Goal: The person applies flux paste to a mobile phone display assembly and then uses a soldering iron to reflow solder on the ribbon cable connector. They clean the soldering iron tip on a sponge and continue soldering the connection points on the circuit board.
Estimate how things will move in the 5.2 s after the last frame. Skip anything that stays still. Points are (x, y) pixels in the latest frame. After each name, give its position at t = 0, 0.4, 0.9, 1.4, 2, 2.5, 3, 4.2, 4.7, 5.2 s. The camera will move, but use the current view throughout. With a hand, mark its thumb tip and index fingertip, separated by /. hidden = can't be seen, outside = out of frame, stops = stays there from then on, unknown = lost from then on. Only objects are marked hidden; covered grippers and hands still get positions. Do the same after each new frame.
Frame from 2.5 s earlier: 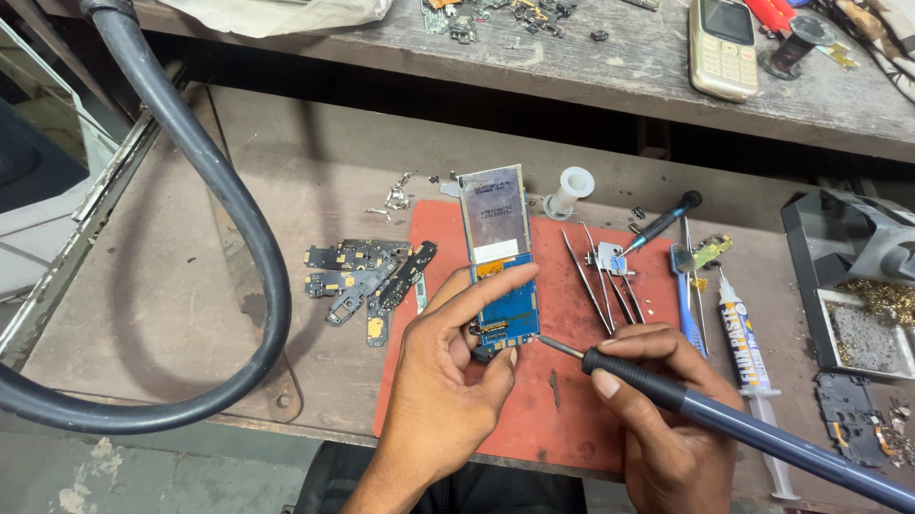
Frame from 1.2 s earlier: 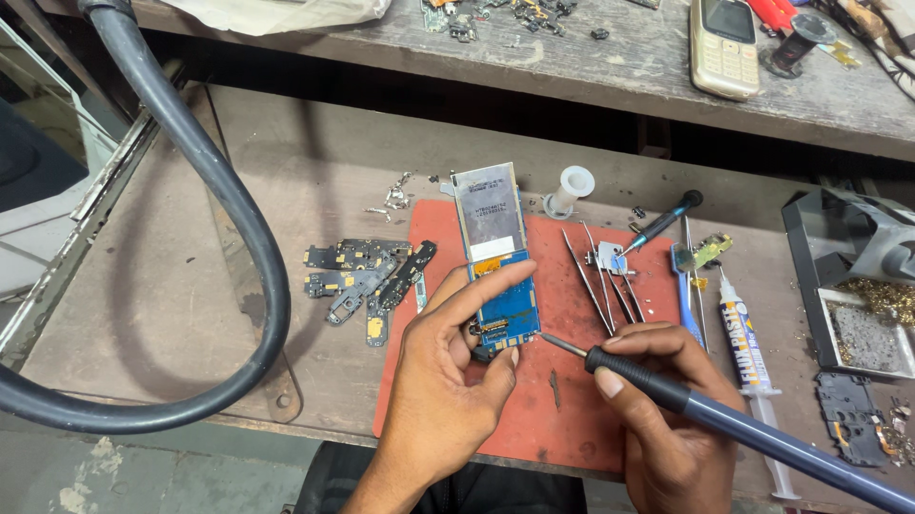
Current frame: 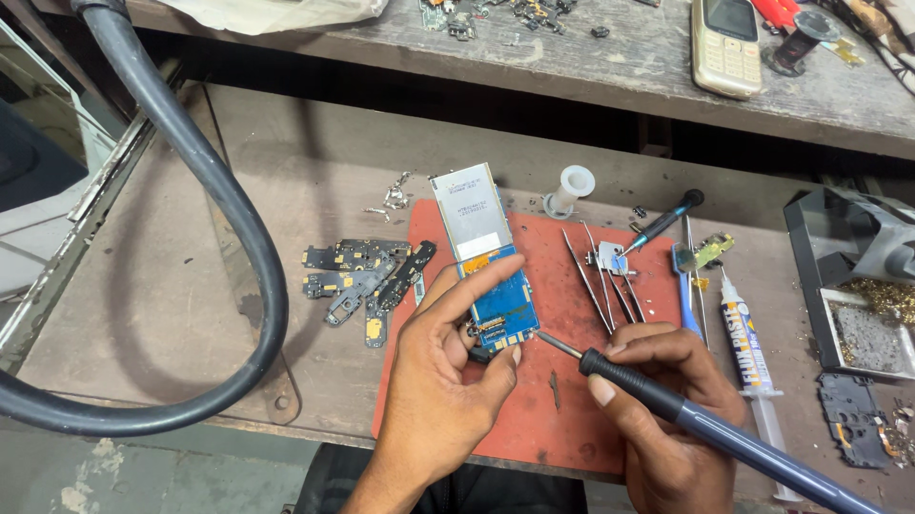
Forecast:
blue phone circuit board with display: (486, 261) (486, 260) (487, 260) (485, 261) (486, 262) (488, 261) (506, 265) (517, 288) (523, 291) (512, 299)
soldering iron with blue handle: (685, 413) (686, 413) (690, 414) (690, 415) (685, 415) (702, 415) (715, 397) (681, 362) (706, 358) (751, 388)
left hand: (520, 357)/(519, 259) (521, 358)/(520, 260) (519, 355)/(521, 260) (521, 355)/(521, 259) (523, 357)/(522, 262) (523, 356)/(496, 235) (536, 366)/(431, 214) (511, 329)/(457, 257) (491, 311)/(467, 267) (508, 321)/(472, 302)
right hand: (600, 386)/(617, 363) (599, 385)/(617, 365) (607, 384)/(624, 358) (605, 384)/(623, 358) (601, 386)/(620, 360) (621, 384)/(639, 355) (666, 351)/(658, 312) (579, 346)/(638, 271) (601, 335)/(672, 259) (714, 319)/(712, 279)

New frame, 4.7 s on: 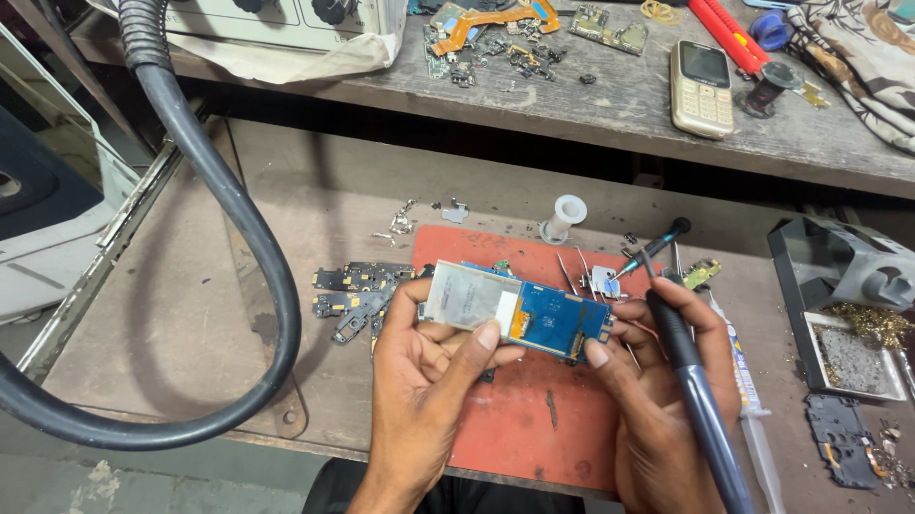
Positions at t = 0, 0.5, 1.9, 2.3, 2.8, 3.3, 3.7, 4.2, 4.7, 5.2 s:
blue phone circuit board with display: (520, 311) (510, 319) stops
soldering iron with blue handle: (691, 374) (732, 403) (644, 451) stops
left hand: (491, 329)/(469, 288) (506, 339)/(473, 321) (510, 345)/(470, 299) stops
right hand: (593, 353)/(658, 282) (697, 337)/(695, 301) (583, 405)/(602, 373) (581, 403)/(594, 373) (584, 400)/(600, 372) stops

